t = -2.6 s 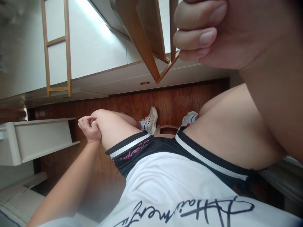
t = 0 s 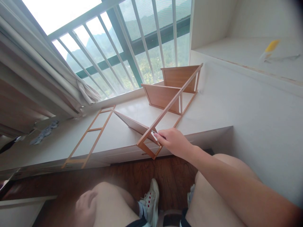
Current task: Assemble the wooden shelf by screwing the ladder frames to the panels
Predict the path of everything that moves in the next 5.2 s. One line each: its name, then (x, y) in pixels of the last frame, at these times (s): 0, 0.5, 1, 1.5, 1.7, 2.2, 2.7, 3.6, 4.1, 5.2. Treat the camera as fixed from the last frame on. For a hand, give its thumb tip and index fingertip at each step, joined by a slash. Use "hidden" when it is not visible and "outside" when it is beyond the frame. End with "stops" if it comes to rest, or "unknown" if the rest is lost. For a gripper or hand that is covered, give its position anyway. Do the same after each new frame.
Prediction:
right hand: (156, 135)/(165, 143) (154, 134)/(164, 142) (154, 131)/(164, 140) (154, 133)/(163, 141) (155, 131)/(161, 142) (153, 143)/(159, 141) (159, 137)/(161, 138) (160, 138)/(153, 134) (159, 138)/(153, 134) (153, 134)/(155, 143)

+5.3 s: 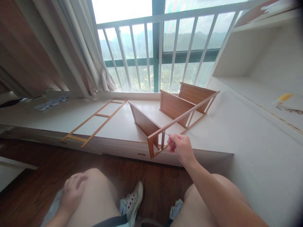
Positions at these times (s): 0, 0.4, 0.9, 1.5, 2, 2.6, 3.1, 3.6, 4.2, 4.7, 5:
partly assembled wooden shelf: (179, 112) (179, 112) (179, 112) (179, 112) (176, 113) (173, 113) stops
left hand: (84, 181)/(86, 179) (84, 183)/(85, 180) (82, 184)/(85, 182) (142, 130)/(148, 129) (157, 129)/(163, 127) (155, 131)/(162, 128) (155, 131)/(160, 131) (155, 132)/(160, 131) (156, 132)/(161, 130) stops

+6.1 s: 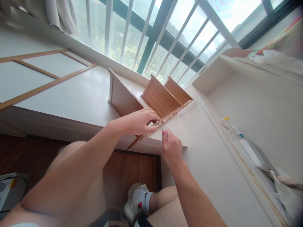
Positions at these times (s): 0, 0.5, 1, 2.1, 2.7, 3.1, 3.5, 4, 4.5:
partly assembled wooden shelf: (161, 105) (161, 105) (161, 105) (162, 107) (162, 107) (162, 107) (165, 106) (167, 107) (169, 108)
metal hex key: (162, 129) (161, 129) (162, 129) (169, 168) (173, 146) (173, 139) (179, 125) hidden hidden
left hand: (158, 128)/(162, 125) (158, 128)/(162, 125) (157, 128)/(161, 124) outside (133, 123)/(133, 126) (165, 140)/(166, 121) (149, 136)/(162, 122) (167, 139)/(175, 130) (176, 142)/(186, 133)
right hand: (164, 133)/(164, 140) (163, 133)/(162, 141) (166, 131)/(164, 141) (174, 174)/(167, 180) (176, 149)/(171, 154) (172, 135)/(165, 137) (179, 121)/(173, 119) (187, 117)/(181, 112) (192, 117)/(184, 112)

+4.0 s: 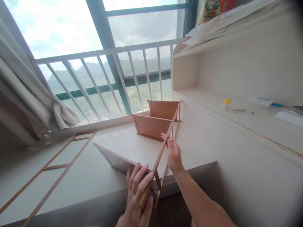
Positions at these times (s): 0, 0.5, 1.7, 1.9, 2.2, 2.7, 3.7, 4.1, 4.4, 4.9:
partly assembled wooden shelf: (156, 132) (159, 132) (164, 133) stops
metal hex key: hidden hidden (184, 178) (182, 175) (181, 174) (181, 172) stops
left hand: (149, 195)/(151, 176) (165, 189)/(168, 170) (174, 192)/(172, 166) (173, 191)/(173, 166) (173, 192)/(172, 166) (174, 193)/(173, 164) (174, 191)/(172, 163) (176, 192)/(174, 164) stops
right hand: (170, 140)/(164, 135) (178, 133)/(170, 131) (191, 181)/(187, 184) (188, 179)/(186, 182) (187, 180)/(185, 182) (188, 179)/(185, 181) (187, 176)/(186, 183) (187, 169)/(190, 189) (187, 169)/(195, 188) (187, 168)/(193, 191)

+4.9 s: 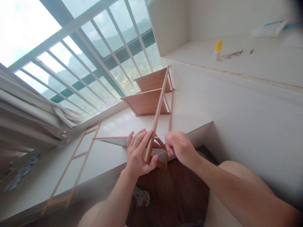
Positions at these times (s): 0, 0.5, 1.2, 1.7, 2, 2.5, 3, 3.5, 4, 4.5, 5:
right hand: (165, 134)/(171, 151) (165, 136)/(172, 148) (168, 136)/(175, 144) (164, 140)/(163, 142) (165, 141)/(163, 143) (165, 142)/(163, 144) (166, 141)/(164, 142) (165, 140)/(163, 142) (165, 137)/(168, 150) (167, 133)/(171, 151) (165, 137)/(172, 145)

